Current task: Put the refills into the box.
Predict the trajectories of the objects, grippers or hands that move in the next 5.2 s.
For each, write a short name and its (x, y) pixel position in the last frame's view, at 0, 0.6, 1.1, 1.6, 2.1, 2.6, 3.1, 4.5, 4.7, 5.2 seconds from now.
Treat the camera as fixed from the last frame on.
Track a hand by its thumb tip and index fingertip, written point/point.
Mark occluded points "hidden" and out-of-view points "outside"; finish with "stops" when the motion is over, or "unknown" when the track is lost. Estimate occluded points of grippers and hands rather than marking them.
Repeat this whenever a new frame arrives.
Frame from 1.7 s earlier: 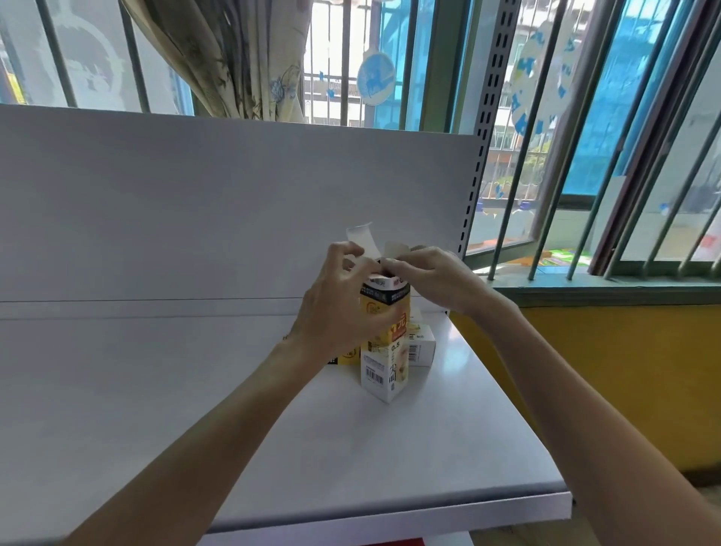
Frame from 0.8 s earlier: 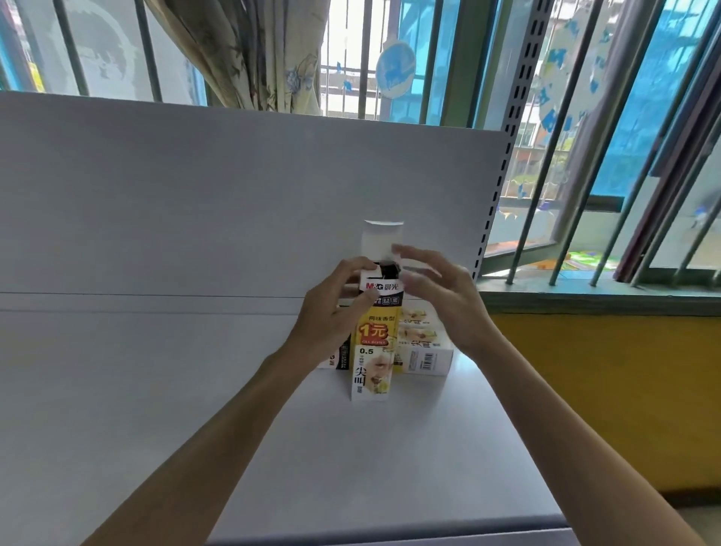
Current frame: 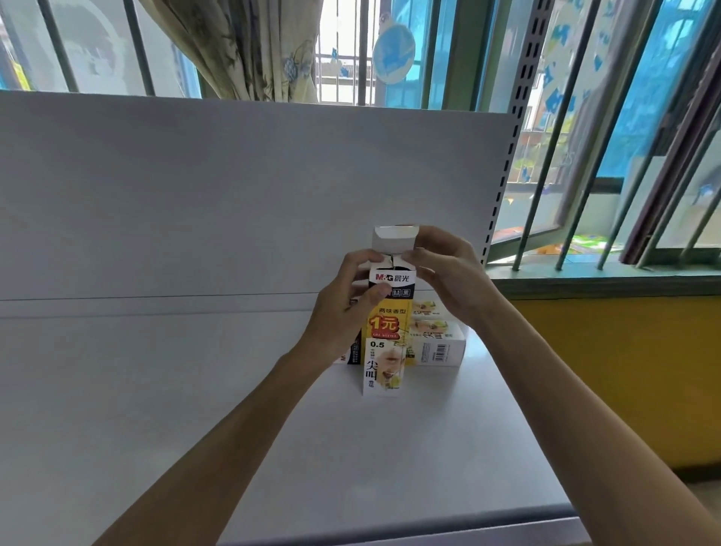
yellow and white refill box: (388, 325) (388, 325) (388, 328) (387, 334) (380, 373) (400, 377) (394, 360) (399, 371) stops
yellow and white refill box: (421, 306) (421, 306) (421, 306) (421, 306) (421, 306) (397, 322) (392, 311) (379, 400) (377, 392) (377, 393)
left hand: (388, 276)/(383, 254) (388, 277)/(371, 250) (391, 277)/(381, 244) (346, 289)/(332, 279) (356, 363)/(331, 359) (357, 368)/(328, 337) (363, 369)/(349, 330) (375, 330)/(368, 288) (379, 324)/(371, 282) (377, 325)/(347, 264)
right hand: (401, 253)/(395, 233) (396, 251)/(387, 246) (384, 279)/(384, 259) (405, 322)/(394, 331) (397, 392)/(419, 349) (408, 316)/(413, 295) (382, 317)/(389, 287) (387, 294)/(378, 286) (395, 242)/(396, 249) (370, 274)/(362, 253)

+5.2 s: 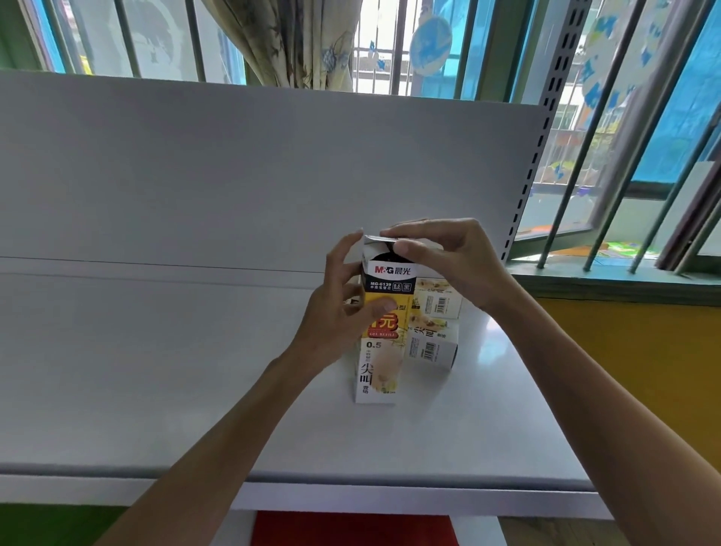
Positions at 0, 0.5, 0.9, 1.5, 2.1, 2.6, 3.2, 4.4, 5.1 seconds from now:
yellow and white refill box: (411, 342) (411, 342) (411, 342) (411, 342) (411, 342) (411, 342) (411, 342) (388, 302) (413, 307)
yellow and white refill box: (384, 326) (383, 327) (382, 329) (384, 329) (387, 330) (385, 314) (388, 352) (407, 342) (407, 342)
yellow and white refill box: (420, 298) (420, 298) (420, 298) (420, 298) (420, 298) (420, 298) (420, 298) (386, 280) (369, 270)
left hand: (393, 295)/(369, 237) (395, 293)/(373, 238) (394, 292)/(375, 244) (384, 276)/(381, 261) (389, 276)/(386, 250) (367, 262)/(363, 249) (349, 327)/(316, 303) (334, 297)/(336, 289) (396, 276)/(356, 215)
right hand: (388, 243)/(383, 226) (390, 245)/(383, 225) (397, 253)/(380, 250) (395, 268)/(381, 258) (402, 271)/(394, 258) (375, 338)/(388, 295) (418, 333)/(439, 315) (381, 295)/(383, 281) (393, 202)/(405, 204)

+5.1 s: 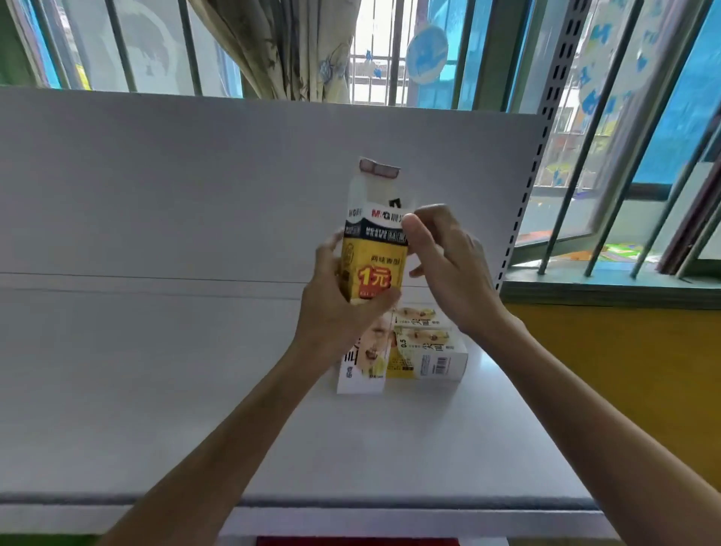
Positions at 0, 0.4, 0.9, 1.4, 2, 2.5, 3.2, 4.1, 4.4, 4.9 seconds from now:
yellow and white refill box: (410, 351) (410, 351) (410, 351) (410, 351) (410, 351) (410, 351) (410, 351) (410, 351) (410, 351) (389, 331)
yellow and white refill box: (371, 295) (384, 396) (391, 393) (389, 389) (379, 388) (382, 369) (385, 392) (380, 445) (377, 410) (400, 370)
left hand: (397, 292)/(356, 230) (400, 372)/(380, 315) (409, 347)/(364, 272) (398, 318)/(384, 274) (386, 316)/(354, 271) (380, 304)/(359, 257) (384, 309)/(375, 270) (337, 402)/(307, 385) (369, 388)/(312, 323) (350, 324)/(323, 307)
right hand: (393, 219)/(405, 219) (393, 277)/(394, 269) (392, 276)/(382, 275) (390, 274)/(367, 261) (390, 266)/(386, 238) (390, 248)/(380, 246) (379, 282)/(369, 269) (424, 412)/(456, 348) (410, 391)/(454, 333) (435, 327)/(430, 327)

